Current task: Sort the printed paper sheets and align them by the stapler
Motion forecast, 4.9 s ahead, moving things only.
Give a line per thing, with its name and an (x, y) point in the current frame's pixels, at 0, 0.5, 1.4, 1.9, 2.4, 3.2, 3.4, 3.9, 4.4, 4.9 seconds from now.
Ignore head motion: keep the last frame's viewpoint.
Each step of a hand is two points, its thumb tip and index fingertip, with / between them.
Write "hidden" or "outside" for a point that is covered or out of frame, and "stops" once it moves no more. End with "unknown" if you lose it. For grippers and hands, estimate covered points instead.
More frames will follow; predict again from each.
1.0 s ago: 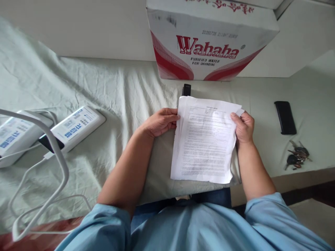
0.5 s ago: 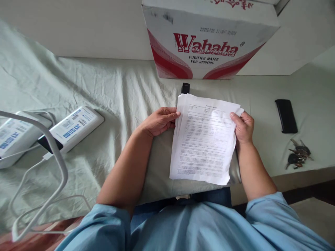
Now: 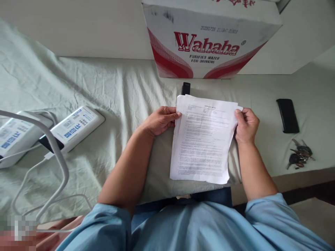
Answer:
stack of printed paper sheets: (204, 139) (204, 141) (203, 141) (203, 142) (203, 143) (201, 149) stops
left hand: (185, 115)/(186, 117) (186, 116)/(186, 118) (187, 120)/(188, 120) (188, 120)/(188, 121) (186, 121)/(188, 123) (187, 111)/(184, 122) (190, 113)/(184, 125) (192, 115)/(184, 126) (191, 114)/(183, 125) (191, 113)/(181, 125)
right hand: (236, 110)/(236, 115) (235, 111)/(236, 115) (236, 110)/(237, 116) (234, 110)/(234, 112) (231, 112)/(232, 116) (227, 115)/(230, 107) (224, 118)/(223, 113) (225, 117)/(223, 118) (226, 116)/(225, 120) (225, 115)/(226, 116)

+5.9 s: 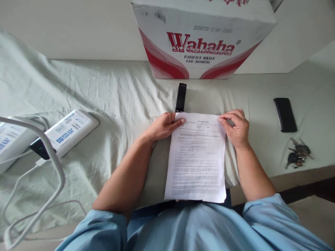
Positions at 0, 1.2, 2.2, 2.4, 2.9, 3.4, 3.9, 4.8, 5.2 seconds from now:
stack of printed paper sheets: (197, 157) (201, 146) (202, 129) (203, 128) (213, 116) (211, 128) (208, 151) stops
left hand: (189, 122)/(185, 128) (183, 111)/(180, 122) (190, 115)/(188, 123) (191, 116)/(190, 123) (194, 121)/(190, 124) (186, 112)/(182, 122) (179, 119)/(176, 120) (175, 112)/(178, 111) (174, 112)/(178, 111)
right hand: (219, 118)/(219, 119) (222, 124)/(220, 120) (226, 115)/(221, 112) (226, 115)/(220, 113) (236, 111)/(230, 109) (231, 113)/(226, 112) (218, 125)/(213, 127) (222, 117)/(228, 126) (222, 118)/(230, 127)

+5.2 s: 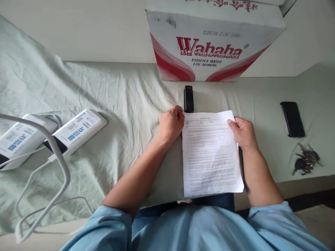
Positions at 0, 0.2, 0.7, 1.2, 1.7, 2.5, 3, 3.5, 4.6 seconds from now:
stack of printed paper sheets: (211, 153) (211, 153) (211, 151) (212, 150) (213, 150) (212, 134) (214, 132) (212, 138) (211, 137)
black stapler: (189, 99) (189, 99) (189, 99) (188, 99) (188, 89) stops
left hand: (179, 114)/(183, 112) (180, 114)/(183, 113) (179, 111)/(185, 108) (178, 114)/(189, 106) (177, 99)/(180, 114) (186, 106)/(182, 113) (186, 110)/(179, 115) (186, 111)/(179, 120) (187, 113)/(180, 121)
right hand: (227, 121)/(235, 129) (227, 121)/(235, 130) (228, 120)/(236, 129) (228, 118)/(234, 127) (233, 117)/(228, 118) (236, 114)/(238, 122) (241, 113)/(242, 118) (237, 115)/(236, 117) (236, 115)/(234, 118)

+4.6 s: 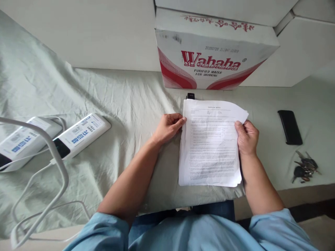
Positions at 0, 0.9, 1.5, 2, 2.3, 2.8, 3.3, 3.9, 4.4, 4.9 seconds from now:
stack of printed paper sheets: (211, 143) (211, 142) (211, 142) (211, 143) (212, 145) (213, 147) (213, 147) (208, 143) (206, 140) (205, 140)
right hand: (236, 122)/(234, 125) (236, 121)/(234, 124) (239, 121)/(239, 123) (238, 121)/(238, 123) (238, 121)/(237, 124) (236, 122)/(236, 125) (236, 121)/(237, 126) (235, 123)/(235, 125) (230, 123)/(231, 124) (226, 124)/(236, 113)

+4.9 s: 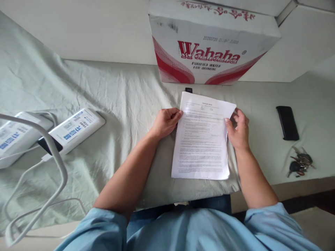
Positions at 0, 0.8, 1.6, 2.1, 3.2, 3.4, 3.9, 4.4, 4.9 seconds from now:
stack of printed paper sheets: (203, 136) (203, 158) (203, 160) (208, 158) (207, 154) (207, 154) (212, 160) (211, 152) (207, 141)
black stapler: (188, 91) (188, 91) (188, 91) (188, 91) (189, 101) (189, 102) (183, 97) stops
left hand: (184, 112)/(176, 122) (190, 118)/(184, 121) (192, 121)/(185, 124) (186, 121)/(184, 123) (175, 115)/(189, 107) (174, 117)/(189, 108) (178, 103)/(181, 111) (186, 118)/(182, 122) (181, 102)/(175, 112)
right hand: (224, 120)/(234, 109) (221, 128)/(219, 126) (225, 124)/(225, 117) (227, 121)/(227, 127) (228, 117)/(232, 127) (229, 117)/(231, 127) (232, 122)/(229, 125) (236, 118)/(234, 121) (229, 120)/(232, 119)

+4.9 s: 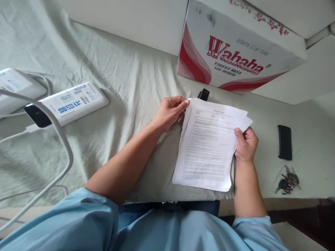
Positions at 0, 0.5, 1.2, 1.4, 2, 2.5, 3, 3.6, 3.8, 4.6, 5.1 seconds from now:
left hand: (195, 100)/(186, 109) (194, 107)/(190, 113) (199, 113)/(188, 120) (201, 109)/(186, 116) (196, 107)/(189, 113) (197, 105)/(190, 114) (196, 100)/(190, 110) (198, 102)/(191, 111) (199, 103)/(191, 111) (195, 103)/(190, 110) (195, 108)/(190, 113)
right hand: (235, 128)/(237, 128) (245, 128)/(244, 127) (245, 128)/(243, 128) (244, 129)/(244, 127) (242, 128)/(242, 129) (253, 129)/(251, 135) (251, 131)/(250, 136) (245, 130)/(243, 134) (245, 130)/(243, 134) (235, 127)/(241, 118) (243, 128)/(240, 136)

